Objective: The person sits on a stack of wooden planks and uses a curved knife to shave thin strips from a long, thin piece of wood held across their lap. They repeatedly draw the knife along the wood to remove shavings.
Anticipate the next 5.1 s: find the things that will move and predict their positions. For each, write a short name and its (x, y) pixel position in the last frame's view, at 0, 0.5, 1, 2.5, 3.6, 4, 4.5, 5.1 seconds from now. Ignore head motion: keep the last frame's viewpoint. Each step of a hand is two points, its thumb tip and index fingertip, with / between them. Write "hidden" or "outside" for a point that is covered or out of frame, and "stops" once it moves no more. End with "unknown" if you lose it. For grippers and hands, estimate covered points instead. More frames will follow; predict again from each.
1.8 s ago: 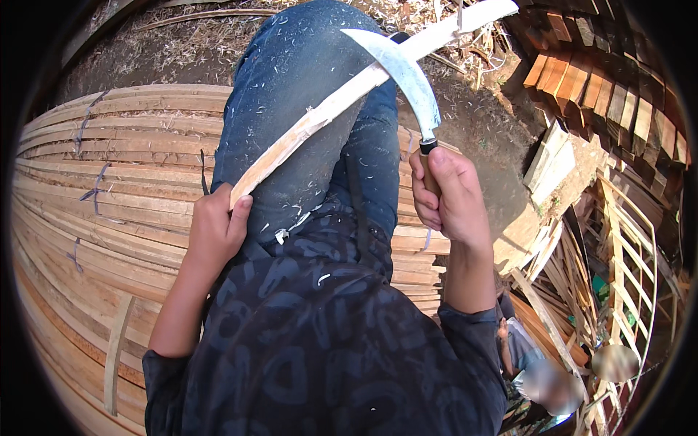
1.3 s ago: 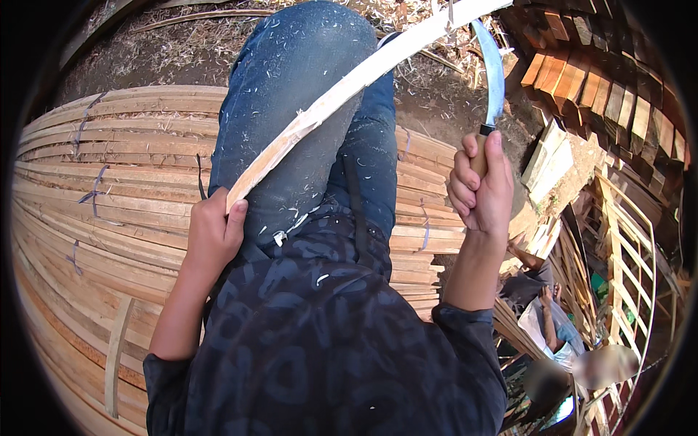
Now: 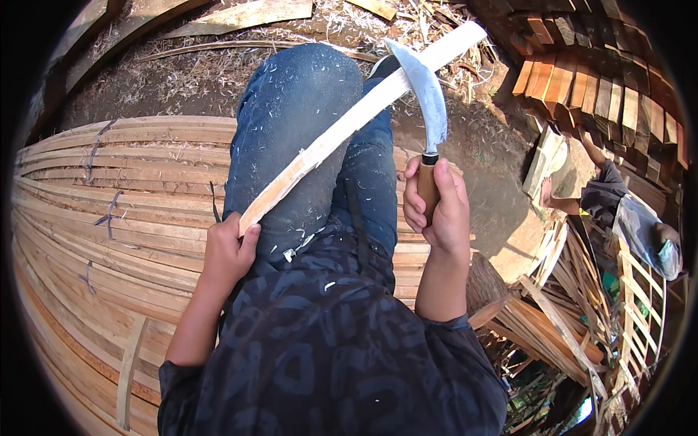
long pale wooden stick: (354, 118) (352, 155) (355, 158) (364, 169) (361, 166) (363, 166) (363, 167) (362, 161)
curved knife with wooden handle: (434, 125) (456, 133) (485, 155) (495, 188) (476, 196) (494, 193) (524, 188) (472, 195)
left hand: (258, 223)/(243, 234) (252, 231)/(233, 236) (247, 227)/(228, 228) (237, 220)/(219, 203) (234, 217)/(215, 201) (235, 214)/(217, 198) (235, 214)/(219, 199) (230, 208)/(212, 206)
right hand: (452, 155)/(414, 172) (467, 164)/(469, 150) (478, 192)/(489, 170) (483, 222)/(498, 198) (462, 231)/(476, 206) (482, 229)/(489, 205) (467, 223)/(480, 199) (473, 229)/(486, 203)

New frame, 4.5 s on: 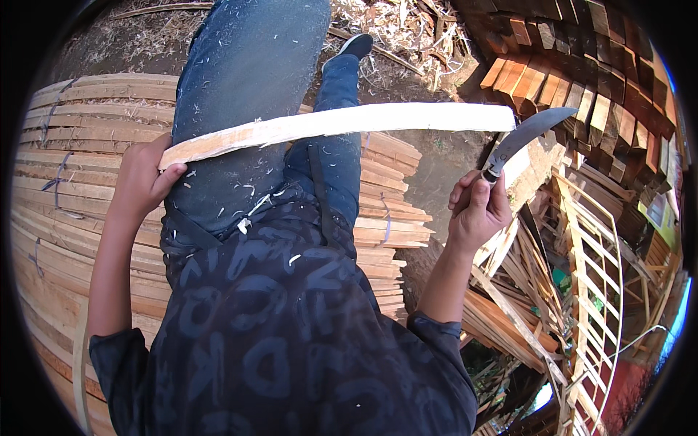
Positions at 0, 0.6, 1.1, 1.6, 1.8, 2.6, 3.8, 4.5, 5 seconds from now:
long pale wooden stick: (333, 121) (333, 114) (332, 111) (330, 114) (329, 118) (328, 121) (327, 111) (331, 103) (320, 106)
curved knife with wooden handle: (505, 150) (449, 156) (437, 154) (465, 153) (507, 161) (512, 163) (365, 177) (485, 146) (399, 152)
left hand: (188, 162)/(171, 150) (183, 154)/(163, 157) (182, 153)/(157, 162) (182, 153)/(156, 163) (183, 154)/(156, 164) (183, 152)/(156, 161) (182, 144)/(158, 159) (175, 139)/(159, 153) (177, 147)/(159, 160)
right hand: (445, 183)/(459, 160) (450, 192)/(463, 166) (447, 188)/(455, 165) (452, 188)/(464, 168) (454, 188)/(468, 165) (468, 184)/(479, 159) (409, 196)/(417, 172) (433, 174)/(445, 151) (397, 189)/(408, 163)

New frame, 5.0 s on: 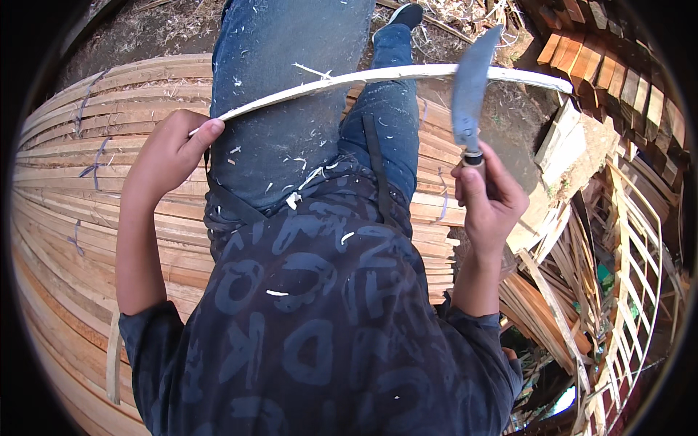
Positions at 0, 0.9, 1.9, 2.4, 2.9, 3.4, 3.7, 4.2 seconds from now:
long pale wooden stick: (376, 74) (380, 82) (375, 74) (381, 73) (480, 80) (477, 74) (458, 80) (443, 86)
curved knife with wooden handle: (466, 129) (547, 137) (521, 115) (537, 146) (481, 111) (459, 110) stops
left hand: (218, 120)/(201, 134) (232, 123)/(201, 144) (236, 130)/(207, 140) (238, 140)/(215, 141) (316, 227)/(297, 173) outside outside unknown
right hand: (462, 169)/(475, 141) (502, 170)/(514, 147) (454, 153)/(468, 126) (498, 154)/(501, 149) (401, 104)/(428, 123) (392, 103)/(414, 124) (393, 105)/(413, 124) (409, 105)/(423, 124)

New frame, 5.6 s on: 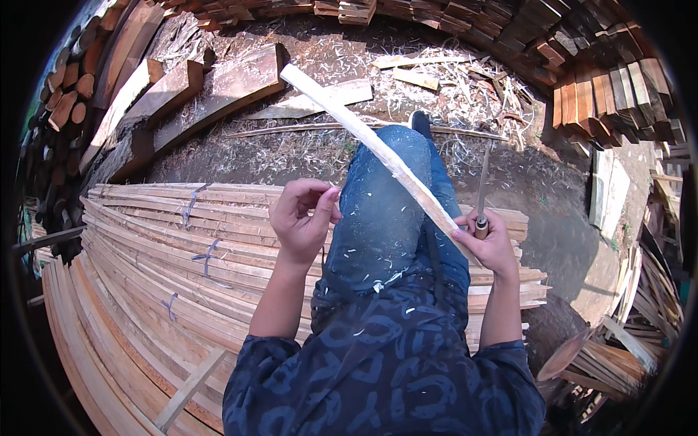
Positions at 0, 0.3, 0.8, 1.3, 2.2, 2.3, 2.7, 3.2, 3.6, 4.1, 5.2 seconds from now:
long pale wooden stick: (376, 145) (371, 175) (422, 194) (415, 187) (408, 201) (404, 203) (405, 199) (411, 194) (411, 192) (404, 188) (403, 185)
curved knife with wooden handle: (481, 204) (462, 221) (498, 203) (429, 216) (433, 207) (435, 201) (443, 186) (446, 186) (443, 191) (436, 197) (438, 192)
left hand: (336, 193)/(327, 193) (321, 175)/(320, 161) (349, 207)/(328, 199) (356, 245)/(340, 252) (363, 255)/(348, 263) (364, 254)/(348, 263) (368, 251)/(350, 260) (367, 248)/(350, 259) (366, 248)/(349, 257) (360, 245)/(346, 256) (363, 243)/(346, 255)
right hand: (454, 232)/(461, 228) (458, 241)/(462, 234) (483, 221)/(497, 211) (435, 235)/(444, 222) (439, 216)/(454, 218) (435, 215)/(451, 217) (442, 197)/(460, 200) (446, 199)/(460, 203) (441, 208)/(453, 212) (430, 216)/(434, 226) (428, 205)/(449, 216)

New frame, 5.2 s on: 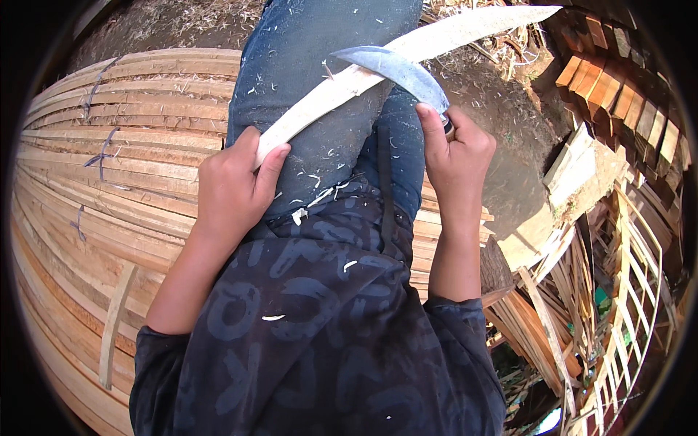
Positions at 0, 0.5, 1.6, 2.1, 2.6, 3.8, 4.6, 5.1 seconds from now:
long pale wooden stick: (376, 63) (377, 65) (379, 51) (376, 48) (383, 55) (405, 84) stops
curved knife with wooden handle: (431, 94) (437, 87) (433, 81) (437, 75) (420, 125) (514, 119) (543, 118) (530, 112)
left hand: (285, 144)/(257, 159) (289, 143)/(260, 157) (290, 138)/(262, 152) (288, 137)/(262, 153) (283, 139)/(258, 154) (269, 150)/(244, 161) (273, 148)/(248, 158) (275, 147)/(249, 156)
right hand: (410, 108)/(435, 134) (416, 105)/(439, 129) (414, 102)/(436, 126) (420, 89)/(441, 115) (422, 151)/(411, 175) (508, 146)/(527, 126) (507, 146)/(525, 127) (491, 144)/(508, 122)

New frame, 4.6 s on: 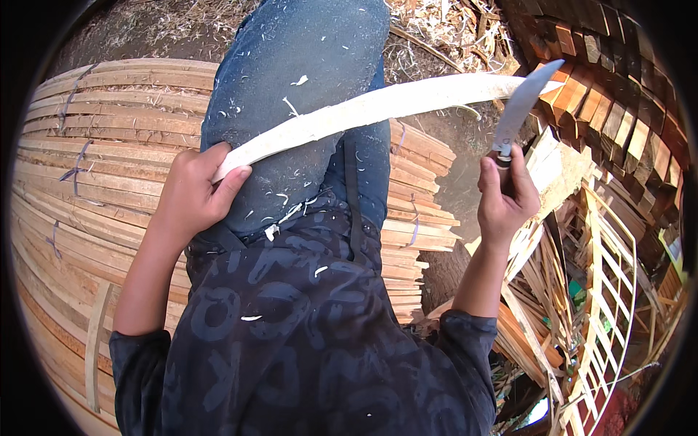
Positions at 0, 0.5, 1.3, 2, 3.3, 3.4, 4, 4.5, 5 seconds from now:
long pale wooden stick: (373, 106) (372, 104) (376, 103) (375, 101) (379, 94) (379, 95) (379, 94) (378, 89) (376, 95)
curved knife with wooden handle: (506, 131) (493, 126) (522, 134) (458, 128) (510, 128) (529, 128) (392, 145) (454, 131) (458, 127)
left hand: (247, 166)/(222, 176) (248, 165)/(224, 174) (245, 159)/(218, 176) (246, 151)/(206, 176) (237, 125)/(195, 175) (238, 126)/(196, 176) (242, 127)/(198, 178) (245, 131)/(204, 183) (249, 133)/(205, 184)
right hand: (471, 158)/(488, 140) (456, 157)/(472, 136) (468, 153)/(484, 136) (446, 156)/(465, 133) (489, 150)/(509, 132) (493, 149)/(508, 133) (429, 161)/(438, 137) (448, 161)/(464, 138) (452, 157)/(468, 132)

